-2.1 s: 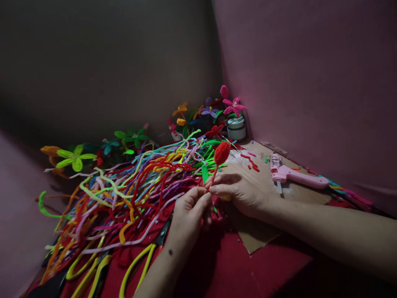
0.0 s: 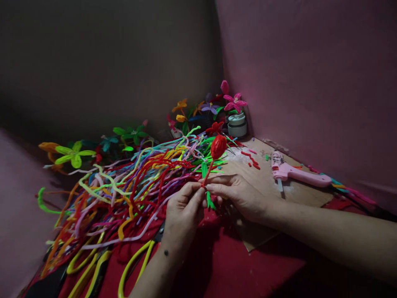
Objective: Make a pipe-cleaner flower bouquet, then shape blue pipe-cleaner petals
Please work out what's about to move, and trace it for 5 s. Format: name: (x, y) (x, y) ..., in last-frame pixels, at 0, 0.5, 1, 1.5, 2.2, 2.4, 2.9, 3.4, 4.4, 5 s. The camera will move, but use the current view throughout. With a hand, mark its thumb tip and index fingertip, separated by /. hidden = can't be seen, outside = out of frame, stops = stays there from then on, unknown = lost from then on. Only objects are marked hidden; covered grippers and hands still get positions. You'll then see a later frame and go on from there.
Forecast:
red pipe-cleaner tulip: (218, 151) (220, 153) (231, 156) (221, 154) (202, 166) (199, 170) (191, 174) (190, 169) (193, 176) (185, 174)
left hand: (205, 190)/(207, 195) (208, 191)/(209, 200) (203, 195)/(206, 190) (205, 191)/(207, 195) (212, 197)/(204, 203) (211, 198)/(202, 206) (207, 199)/(203, 210) (207, 196)/(205, 201) (206, 212)/(209, 214) (205, 196)/(201, 205)
right hand: (207, 189)/(203, 192) (211, 192)/(208, 189) (209, 187)/(206, 188) (207, 189)/(205, 193) (208, 213)/(207, 216) (205, 215)/(211, 221) (208, 217)/(210, 225) (208, 212)/(212, 222) unknown

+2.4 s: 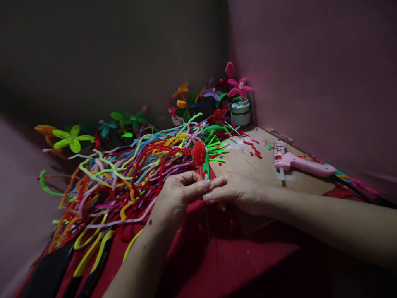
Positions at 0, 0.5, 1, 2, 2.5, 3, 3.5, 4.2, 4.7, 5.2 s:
red pipe-cleaner tulip: (199, 156) (191, 159) (190, 155) (193, 161) (186, 159) (190, 163) (195, 156) (236, 106) (238, 106) (218, 124)
green pipe-cleaner leaf: (207, 165) (207, 165) (207, 165) (207, 165) (207, 165) (207, 165) (207, 165) (207, 162) (209, 157) (216, 148)
small roll of clear tape: hidden hidden hidden hidden hidden (212, 208) (222, 186) (232, 160) (235, 155) (230, 166)
left hand: (211, 183)/(202, 191) (207, 184)/(203, 195) (208, 181)/(205, 187) (206, 196)/(209, 198) (206, 181)/(200, 190) (206, 191)/(211, 184) (199, 181)/(206, 171) (213, 185)/(209, 189) (207, 177)/(203, 174) (214, 180)/(213, 183)

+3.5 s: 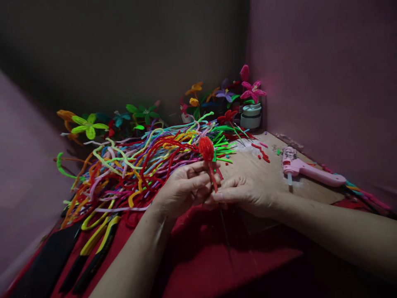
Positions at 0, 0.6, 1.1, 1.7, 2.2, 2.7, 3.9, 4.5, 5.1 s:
red pipe-cleaner tulip: (207, 151) (252, 107) (253, 107) (231, 123) (224, 127) (229, 123) (242, 138) stops
green pipe-cleaner leaf: (215, 158) (215, 160) (218, 155) (226, 146) (223, 150) (198, 148) (209, 141) stops
small roll of clear tape: (230, 183) (243, 159) (246, 154) (240, 165) (239, 168) hidden hidden hidden hidden
left hand: (209, 175)/(216, 167) (219, 183)/(215, 187) (216, 174)/(211, 171) (222, 178)/(220, 180) (225, 185)/(224, 192) (217, 169)/(219, 170) (216, 177)/(218, 178) (216, 178)/(214, 183) (218, 173)/(217, 181)
right hand: (215, 195)/(208, 204) (239, 141)/(227, 143) (240, 138)/(230, 140) (228, 156)/(221, 161) (226, 163)/(220, 167) (227, 159)/(219, 168) (219, 168)/(218, 179) (219, 174)/(218, 173) (221, 172)/(221, 173)

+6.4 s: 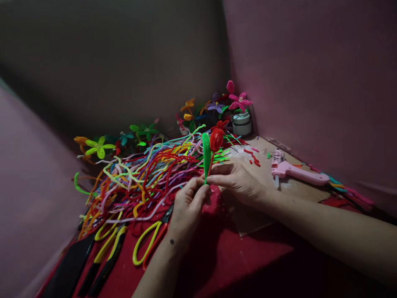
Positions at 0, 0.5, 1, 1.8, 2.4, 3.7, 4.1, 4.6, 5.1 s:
red pipe-cleaner tulip: (216, 142) (215, 144) (217, 143) (225, 147) (212, 143) (216, 139) (221, 138) (214, 140) (219, 132)
green pipe-cleaner leaf: (207, 153) (204, 154) (203, 153) (209, 154) (217, 160) (232, 161) (226, 156) stops
left hand: (208, 185)/(211, 190) (209, 183)/(211, 189) (206, 185)/(207, 194) (207, 186)/(206, 195) (208, 189)/(208, 195) (211, 194)/(211, 199) (208, 189)/(208, 189) (202, 190)/(208, 191) (209, 191)/(212, 193)
right hand: (209, 181)/(207, 183) (207, 180)/(209, 181) (208, 186)/(203, 186) (211, 188)/(208, 185) (209, 189)/(206, 187) (212, 193)/(206, 191) (209, 180)/(209, 189) (206, 184)/(204, 183) (214, 195)/(205, 187)

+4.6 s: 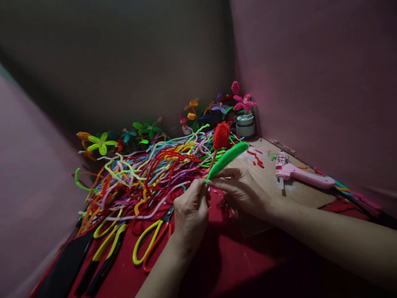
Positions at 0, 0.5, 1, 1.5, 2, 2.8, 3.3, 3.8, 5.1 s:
red pipe-cleaner tulip: (220, 139) (226, 131) (228, 139) (226, 142) (227, 138) (210, 134) (219, 139) stops
green pipe-cleaner leaf: (228, 157) (230, 155) (212, 151) (209, 150) (208, 151) (215, 149) (227, 158) (224, 154) (206, 150)
left hand: (206, 189)/(212, 190) (214, 190)/(217, 192) (215, 195)/(216, 205) (209, 190)/(213, 189) (215, 190)/(215, 199) (209, 186)/(212, 191) (215, 195)/(216, 200) (211, 188)/(213, 191) (214, 187)/(216, 185)
right hand: (211, 183)/(209, 181) (220, 194)/(211, 185) (218, 194)/(216, 193) (212, 182)/(211, 181) (216, 188)/(210, 186) (213, 186)/(204, 181) (214, 190)/(206, 187) (213, 184)/(212, 182) (213, 182)/(213, 179)

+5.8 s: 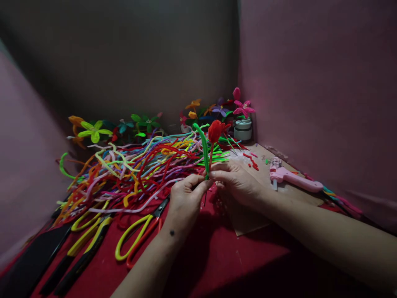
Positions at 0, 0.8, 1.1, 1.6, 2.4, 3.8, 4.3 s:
red pipe-cleaner tulip: (215, 133) (201, 144) (207, 140) (215, 135) (219, 132) (217, 130) (227, 136)
green pipe-cleaner leaf: (205, 145) (196, 155) (202, 150) (206, 147) (205, 146) (222, 149) (228, 152)
left hand: (212, 181)/(214, 187) (198, 172)/(194, 175) (190, 172)/(189, 180) (212, 182)/(213, 179) (210, 179)/(208, 188) (212, 183)/(216, 181) (205, 182)/(208, 188)
right hand: (211, 175)/(207, 177) (207, 187)/(206, 188) (210, 181)/(210, 182) (211, 175)/(208, 178) (211, 178)/(207, 173) (212, 180)/(207, 179) (209, 176)/(207, 179)

